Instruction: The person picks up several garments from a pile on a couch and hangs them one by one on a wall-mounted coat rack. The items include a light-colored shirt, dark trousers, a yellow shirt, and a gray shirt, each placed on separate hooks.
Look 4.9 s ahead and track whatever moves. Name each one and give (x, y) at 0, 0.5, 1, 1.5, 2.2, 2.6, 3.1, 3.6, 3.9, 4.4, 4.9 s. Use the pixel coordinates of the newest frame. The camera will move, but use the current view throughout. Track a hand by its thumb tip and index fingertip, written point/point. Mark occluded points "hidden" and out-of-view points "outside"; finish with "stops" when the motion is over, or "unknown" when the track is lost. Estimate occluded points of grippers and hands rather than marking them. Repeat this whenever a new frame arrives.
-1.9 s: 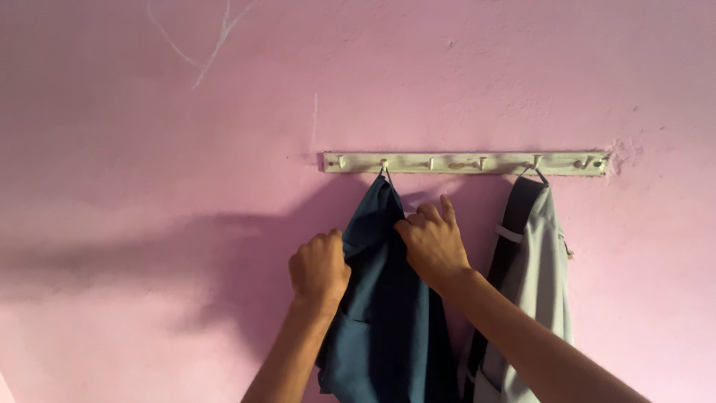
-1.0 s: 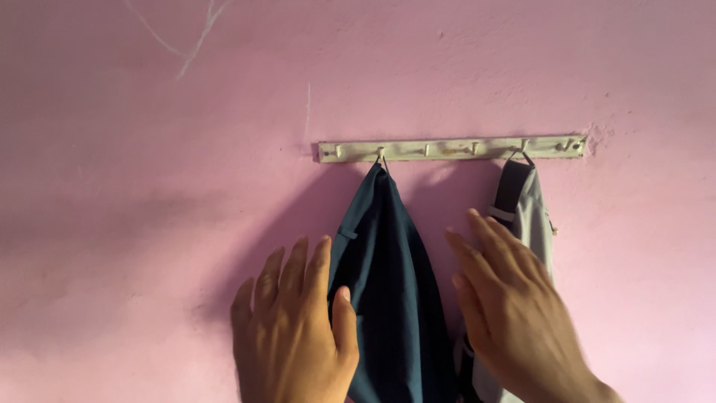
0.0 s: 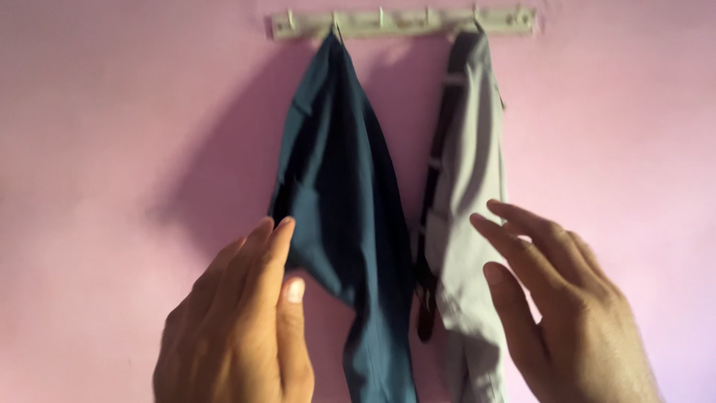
left hand: (292, 281)/(280, 225) outside unknown
right hand: (490, 262)/(479, 216) outside outside unknown

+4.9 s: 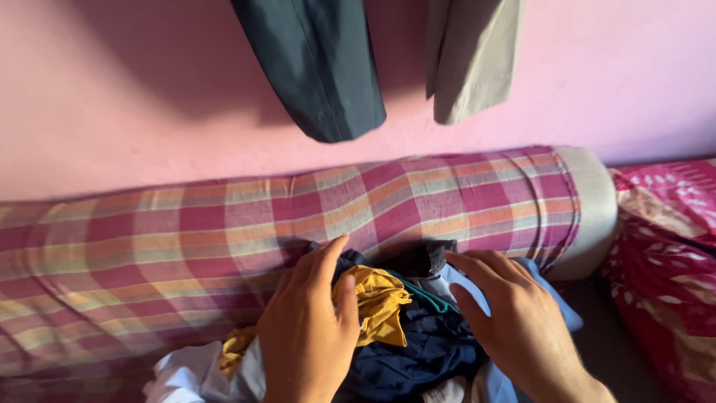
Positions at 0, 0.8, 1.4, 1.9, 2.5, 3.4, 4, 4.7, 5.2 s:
yellow shirt: (377, 305) (386, 302) (377, 303) (361, 279) hidden hidden hidden hidden hidden
left hand: (349, 276)/(340, 236) (371, 288)/(360, 262) (360, 267)/(352, 254) (322, 178)/(308, 159) unknown
right hand: (453, 291)/(451, 252) (401, 299)/(397, 273) (374, 315)/(382, 265) (372, 315)/(362, 289) outside unknown

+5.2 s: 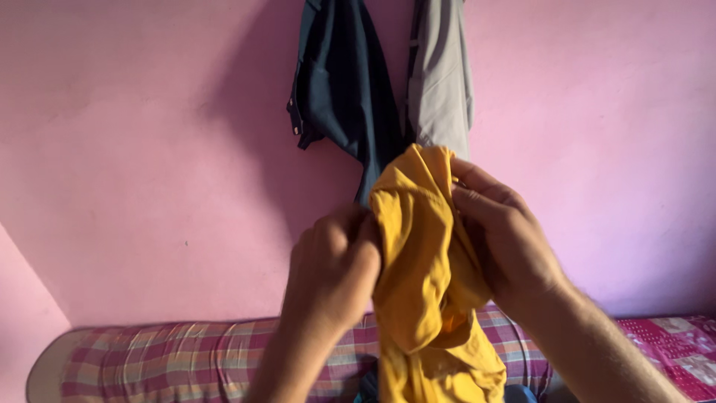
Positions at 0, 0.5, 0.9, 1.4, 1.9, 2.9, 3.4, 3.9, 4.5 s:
yellow shirt: (427, 285) (430, 270) (392, 266) (397, 275) (410, 255) (442, 141) (440, 60) (425, 24) (408, 52)
left hand: (366, 230)/(370, 243) (410, 151)/(396, 169) (310, 117)/(333, 129) (267, 148)/(287, 147) (364, 168)/(377, 163) (442, 37)/(446, 37) outside outside outside
right hand: (453, 186)/(425, 165) (444, 214)/(435, 148) (439, 200)/(436, 189) (466, 199)/(454, 193) (456, 159)/(425, 129) (486, 47)/(479, 31) outside outside outside

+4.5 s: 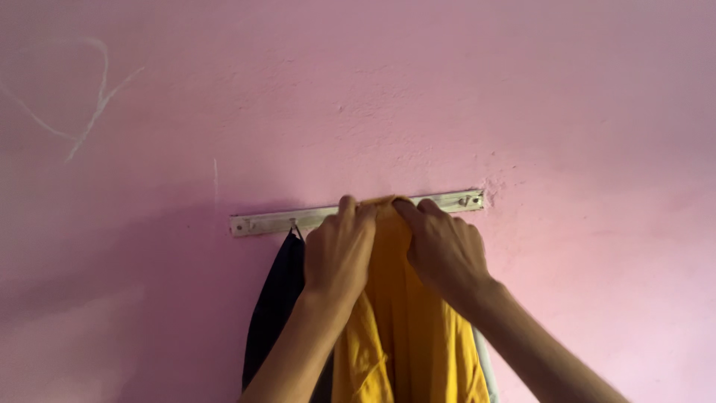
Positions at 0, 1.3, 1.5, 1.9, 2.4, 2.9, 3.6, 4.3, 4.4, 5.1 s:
yellow shirt: (397, 319) (380, 351) (382, 360) (389, 339) (380, 367) stops
left hand: (352, 250)/(360, 214) (351, 297)/(349, 270) (363, 319)/(358, 294) (369, 318)/(362, 265) (360, 326)/(331, 270) outside/(358, 334) outside unknown
right hand: (422, 237)/(399, 203) (366, 318)/(357, 268) (376, 330)/(363, 295) (411, 320)/(400, 267) (455, 324)/(452, 246) outside/(511, 314) outside unknown

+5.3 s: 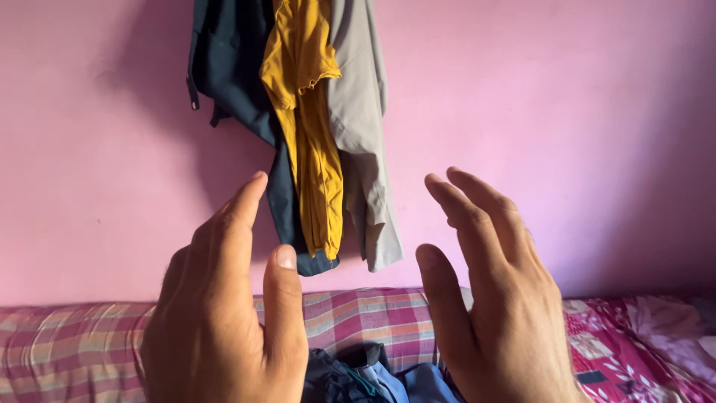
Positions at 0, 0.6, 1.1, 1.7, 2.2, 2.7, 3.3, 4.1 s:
gray trousers: outside outside outside outside outside outside outside (320, 324)
left hand: (281, 259)/(251, 182) (296, 268)/(277, 217) (276, 307)/(260, 269) (220, 344)/(207, 310) (233, 379)/(223, 351) outside/(256, 396) outside (290, 328)/(297, 311)
right hand: (423, 251)/(434, 182) (380, 262)/(390, 211) (345, 303)/(354, 259) (281, 329)/(290, 287) (278, 363)/(284, 332) outside/(290, 382) outside/(300, 399) (275, 344)/(278, 342)

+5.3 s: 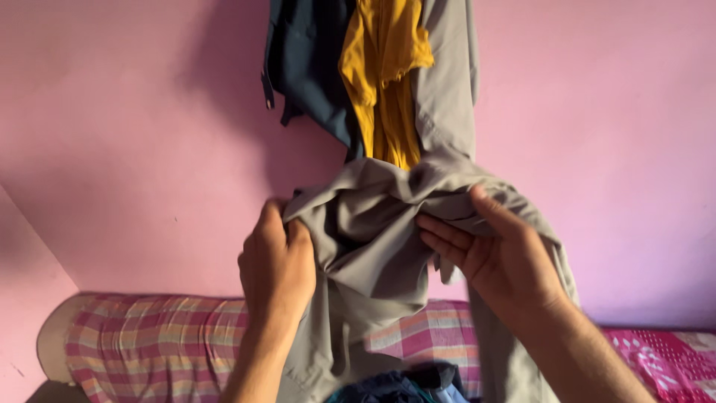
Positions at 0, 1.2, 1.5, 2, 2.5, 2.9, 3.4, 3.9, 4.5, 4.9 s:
gray trousers: (380, 257) (377, 284) (395, 258) (360, 244) (370, 259) (396, 252) (417, 222) (391, 182) (404, 114) outside
left hand: (294, 217)/(296, 213) (420, 178)/(406, 150) (353, 206)/(310, 215) (346, 141)/(362, 137) (393, 154)/(405, 155) (409, 120)/(426, 120) (412, 178)/(408, 171) (371, 141)/(368, 122) (389, 87)/(363, 81) (399, 4)/(372, 0)
right hand: (481, 191)/(447, 194) (392, 210)/(399, 196) (409, 176)/(415, 173) (410, 192)/(424, 202) (358, 213)/(369, 192) (399, 164)/(404, 149) (440, 87)/(451, 86) (430, 68)/(434, 62) (454, 40)/(455, 39) outside

